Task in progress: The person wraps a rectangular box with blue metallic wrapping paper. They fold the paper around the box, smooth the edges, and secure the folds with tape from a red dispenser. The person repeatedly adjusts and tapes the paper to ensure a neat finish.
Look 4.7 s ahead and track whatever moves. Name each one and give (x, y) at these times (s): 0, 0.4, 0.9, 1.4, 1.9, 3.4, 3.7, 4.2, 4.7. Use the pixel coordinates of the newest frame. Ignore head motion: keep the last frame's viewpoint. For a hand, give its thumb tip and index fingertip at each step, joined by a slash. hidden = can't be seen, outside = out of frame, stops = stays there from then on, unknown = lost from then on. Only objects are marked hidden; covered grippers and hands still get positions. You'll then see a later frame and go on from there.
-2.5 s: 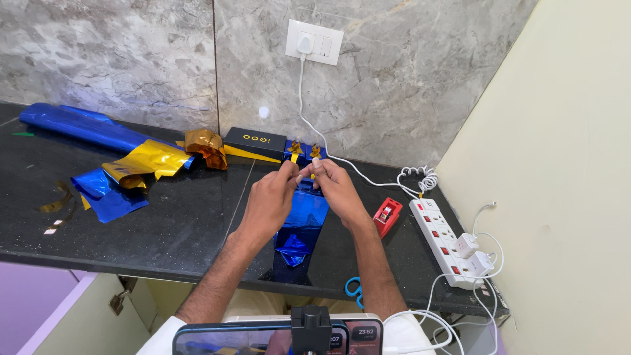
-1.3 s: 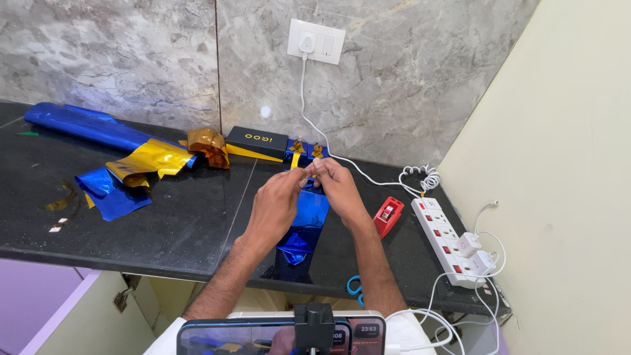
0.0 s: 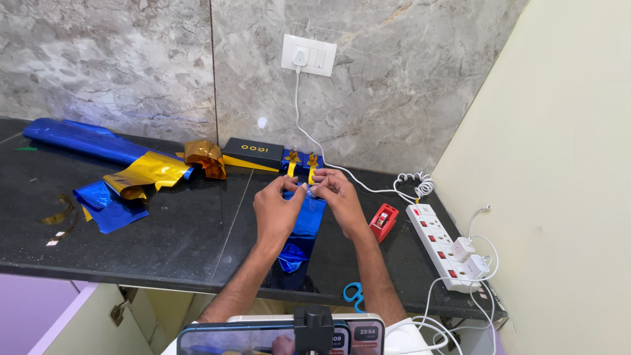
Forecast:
left hand: (303, 187)/(295, 191) (299, 187)/(292, 193) (293, 186)/(283, 176) (293, 182)/(282, 175) (300, 189)/(282, 175) (298, 192)/(284, 180) (288, 189)/(287, 179) (296, 211)/(279, 190) (292, 228)/(278, 214)
right hand: (315, 190)/(317, 196) (317, 188)/(315, 193) (319, 186)/(312, 191) (311, 191)/(312, 197) (307, 190)/(317, 193) (309, 193)/(313, 192) (320, 189)/(315, 187) (311, 205)/(321, 186) (340, 195)/(342, 194)

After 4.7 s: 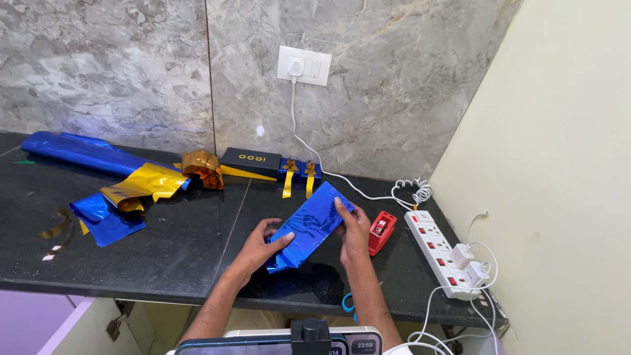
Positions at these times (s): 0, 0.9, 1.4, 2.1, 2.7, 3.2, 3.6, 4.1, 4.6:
box wrapped in blue metallic paper: (310, 226) (315, 226) (315, 221) (316, 213) (282, 204) (286, 204) (296, 211) stops
left hand: (291, 236)/(277, 222) (262, 230)/(267, 224) (270, 231)/(263, 226) (267, 235)/(268, 244) (284, 208)/(259, 205) (282, 215)/(263, 185) (289, 223)/(274, 191) (287, 208)/(280, 191) (286, 204)/(287, 198)
right hand: (338, 202)/(341, 201) (355, 207)/(352, 210) (356, 211)/(353, 212) (359, 213)/(355, 214) (318, 233)/(318, 219) (302, 221)/(308, 204) (311, 210)/(320, 193) (313, 209)/(319, 196) (317, 206)/(318, 200)

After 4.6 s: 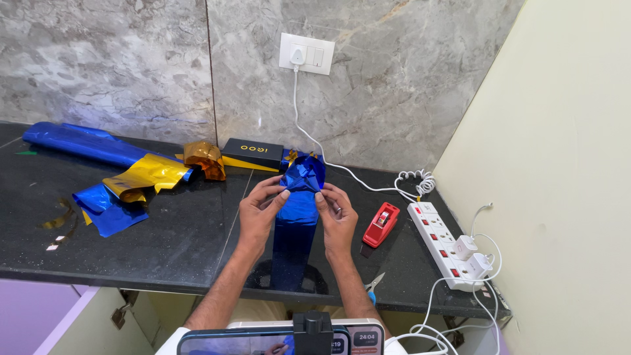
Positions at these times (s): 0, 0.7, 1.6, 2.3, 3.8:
left hand: (286, 195)/(287, 189) (294, 189)/(288, 187) (298, 188)/(291, 177) (295, 186)/(281, 171) (292, 183)/(292, 184)
right hand: (318, 197)/(319, 192) (314, 189)/(320, 190) (319, 183)/(321, 182) (317, 184)/(324, 182) (313, 185)/(317, 182)

